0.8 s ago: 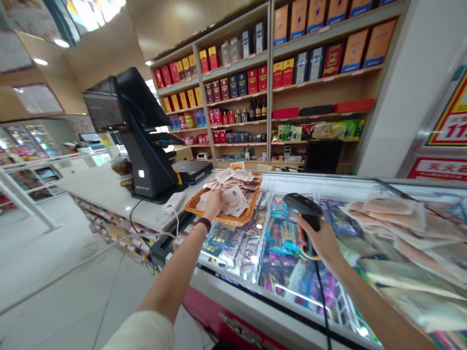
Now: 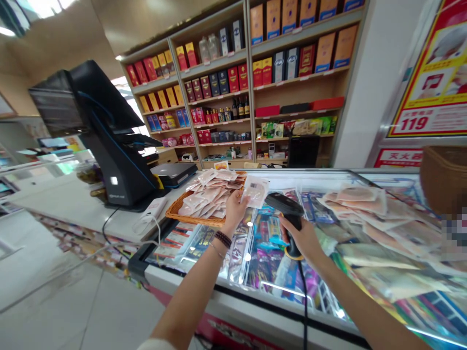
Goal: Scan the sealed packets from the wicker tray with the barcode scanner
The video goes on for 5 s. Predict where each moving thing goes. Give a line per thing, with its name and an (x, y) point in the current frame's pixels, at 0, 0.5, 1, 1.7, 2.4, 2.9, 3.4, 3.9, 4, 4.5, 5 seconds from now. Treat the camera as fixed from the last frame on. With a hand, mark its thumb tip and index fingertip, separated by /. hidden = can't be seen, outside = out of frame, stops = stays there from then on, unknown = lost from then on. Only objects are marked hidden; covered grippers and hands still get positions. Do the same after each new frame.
black barcode scanner: (290, 215) (291, 215) (381, 220) outside (337, 204) (294, 210) (297, 212) (300, 212) (301, 213) (295, 211) (308, 211)
sealed translucent snack packet: (255, 193) (255, 194) (298, 193) (388, 193) hidden hidden hidden hidden hidden hidden hidden
sealed translucent snack packet: hidden hidden hidden hidden hidden (214, 194) (221, 200) (235, 184) (249, 183) (265, 191) (269, 189)
right hand: (278, 216)/(284, 232) (280, 217)/(285, 230) (362, 214)/(363, 229) outside (320, 203)/(323, 215) (280, 212)/(286, 224) (284, 214)/(289, 224) (287, 214)/(293, 227) (287, 213)/(293, 231) (286, 215)/(293, 229) (295, 215)/(304, 231)

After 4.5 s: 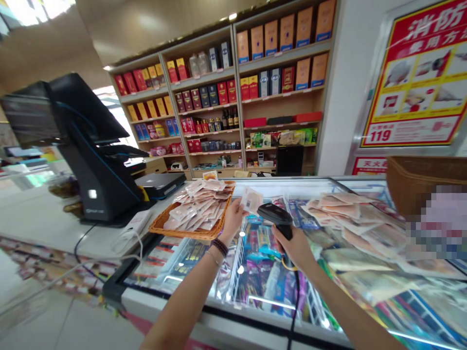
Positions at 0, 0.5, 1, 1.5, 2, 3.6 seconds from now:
black barcode scanner: (279, 221) (291, 220) (463, 239) outside (345, 207) (283, 221)
sealed translucent snack packet: (252, 201) (256, 199) (317, 197) (343, 201) hidden hidden
left hand: (247, 204)/(247, 201) (252, 201)/(250, 198) (306, 197)/(305, 194) (345, 188)/(339, 192) (251, 193)/(252, 190) (209, 210)/(202, 203)
right hand: (271, 225)/(278, 238) (279, 225)/(288, 240) (430, 226)/(435, 252) (458, 241)/(463, 268) (326, 205)/(330, 219) (270, 222)/(277, 237)

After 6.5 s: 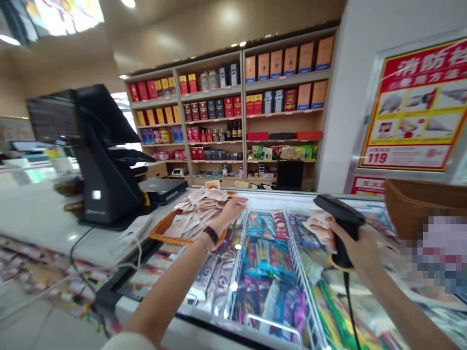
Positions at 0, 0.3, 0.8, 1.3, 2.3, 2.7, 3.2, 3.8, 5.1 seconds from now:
black barcode scanner: (344, 222) (288, 227) (289, 230) (287, 231) (289, 234) (287, 234) (283, 235) (282, 237) (315, 222)
sealed translucent snack packet: hidden (215, 195) (217, 195) (206, 203) (207, 214) (246, 211) (251, 220) (250, 222) (355, 225)
left hand: (247, 206)/(248, 203) (204, 206)/(202, 189) (215, 206)/(214, 195) (195, 217)/(204, 208) (206, 223)/(202, 222) (244, 217)/(239, 215) (252, 226)/(245, 225) (253, 226)/(246, 225) (263, 215)/(265, 209)
right hand: (327, 219)/(331, 233) (276, 228)/(283, 242) (276, 232)/(284, 247) (275, 234)/(283, 250) (277, 236)/(283, 249) (275, 236)/(283, 253) (273, 239)/(281, 257) (273, 240)/(281, 256) (302, 220)/(309, 236)

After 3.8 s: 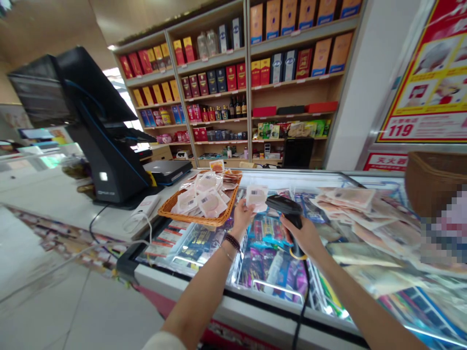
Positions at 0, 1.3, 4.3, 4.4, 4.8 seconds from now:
black barcode scanner: (289, 213) (326, 198) (429, 213) (447, 221) (386, 208)
sealed translucent snack packet: (256, 199) (372, 200) hidden hidden hidden
sealed translucent snack packet: (212, 203) (212, 203) (359, 207) (379, 221) (344, 215)
left hand: (258, 204)/(252, 203) (269, 193)/(271, 187) (351, 205)/(345, 201) (365, 225)/(363, 212) (334, 222)/(337, 208)
right hand: (279, 216)/(287, 231) (312, 196)/(318, 212) (405, 208)/(415, 225) (420, 214)/(432, 235) (365, 202)/(375, 219)

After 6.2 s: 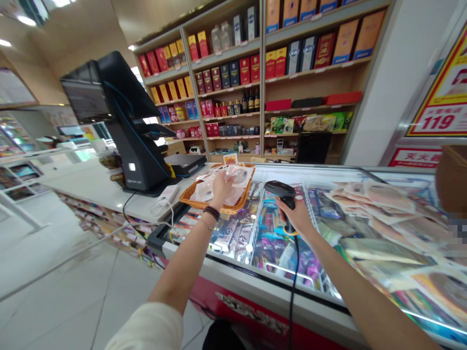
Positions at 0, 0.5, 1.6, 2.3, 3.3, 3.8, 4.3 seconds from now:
black barcode scanner: (285, 197) (299, 201) (439, 194) hidden (281, 195) (283, 195) (295, 190)
sealed translucent snack packet: (253, 186) (270, 191) (345, 195) hidden hidden hidden hidden
sealed translucent snack packet: hidden hidden hidden hidden (243, 184) (245, 183) (276, 181)
right hand: (274, 198)/(281, 210) (287, 201)/(296, 211) (411, 188)/(418, 208) unknown

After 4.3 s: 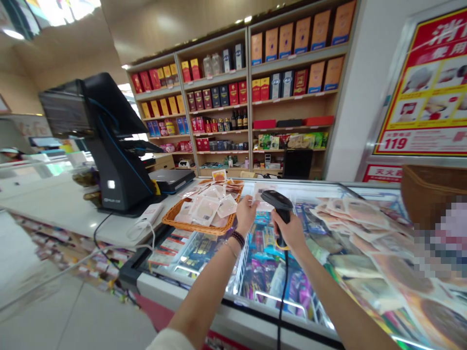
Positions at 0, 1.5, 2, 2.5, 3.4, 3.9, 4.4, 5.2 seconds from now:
black barcode scanner: (281, 209) (403, 218) (301, 198) (269, 214) (273, 216) (269, 217) (272, 217) (407, 224)
sealed translucent snack packet: (263, 198) (358, 210) hidden hidden hidden hidden hidden hidden
sealed translucent snack packet: hidden hidden hidden (223, 201) (242, 192) (240, 191) (242, 191) (356, 212)
left hand: (256, 202)/(255, 202) (354, 205)/(355, 206) (232, 198)/(233, 189) (224, 208)/(218, 202) (240, 199)/(235, 194) (239, 197)/(237, 191) (241, 198)/(237, 191) (358, 204)/(352, 204)
right hand: (270, 209)/(276, 222) (381, 210)/(388, 228) (288, 198)/(294, 211) (261, 216)/(266, 226) (264, 216)/(270, 226) (259, 220)/(267, 233) (262, 220)/(270, 232) (388, 218)/(395, 239)

